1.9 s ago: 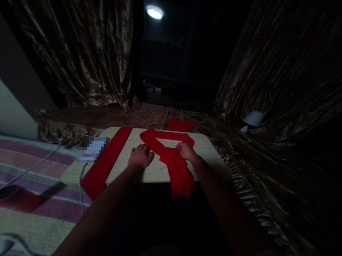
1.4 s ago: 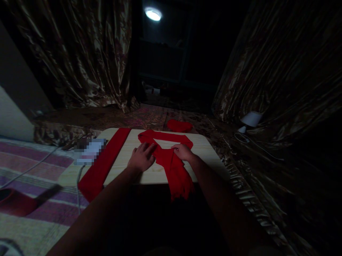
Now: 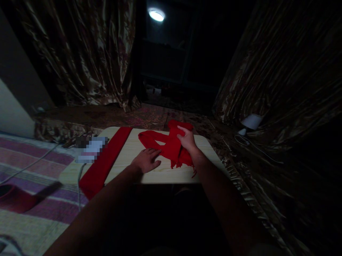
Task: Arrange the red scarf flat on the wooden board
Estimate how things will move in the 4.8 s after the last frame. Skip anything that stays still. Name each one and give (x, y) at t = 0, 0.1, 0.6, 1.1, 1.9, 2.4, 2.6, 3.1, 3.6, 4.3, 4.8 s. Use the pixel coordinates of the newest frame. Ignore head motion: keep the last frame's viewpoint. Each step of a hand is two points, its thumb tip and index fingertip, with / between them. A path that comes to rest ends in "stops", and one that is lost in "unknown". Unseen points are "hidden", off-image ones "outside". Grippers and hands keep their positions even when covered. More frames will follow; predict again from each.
left hand: (160, 162)/(161, 150) (160, 162)/(161, 151) (159, 161)/(160, 150) (159, 159)/(157, 152) (158, 157)/(157, 153) (157, 155)/(155, 157) (156, 154)/(154, 156) (156, 154)/(152, 156) (153, 153)/(150, 154) stops
right hand: (178, 135)/(177, 126) (179, 136)/(179, 125) (182, 136)/(187, 121) (196, 147)/(201, 142) (179, 165)/(174, 153) (180, 153)/(177, 152) (173, 163)/(176, 157) (201, 150)/(201, 148) unknown

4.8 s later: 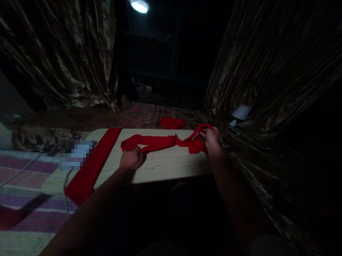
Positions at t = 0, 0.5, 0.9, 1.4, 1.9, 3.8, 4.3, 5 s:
left hand: (143, 153)/(140, 152) (148, 153)/(146, 151) (146, 153)/(147, 152) (146, 156)/(147, 151) (146, 156)/(147, 151) (147, 154)/(143, 145) (149, 152)/(144, 142) (144, 150)/(141, 143)
right hand: (204, 129)/(207, 127) (176, 141)/(173, 138) (166, 158)/(161, 153) (165, 169)/(160, 167) (168, 159)/(168, 159) unknown

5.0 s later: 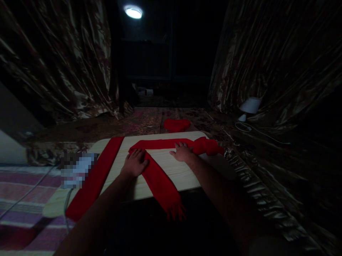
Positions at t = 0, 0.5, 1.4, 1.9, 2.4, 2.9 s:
left hand: (147, 159)/(144, 150) (144, 158)/(145, 150) (148, 152)/(144, 145) (148, 152)/(145, 145) (146, 152)/(144, 145) (143, 151)/(144, 150)
right hand: (171, 151)/(175, 144) (180, 147)/(184, 143) (183, 145)/(187, 144) stops

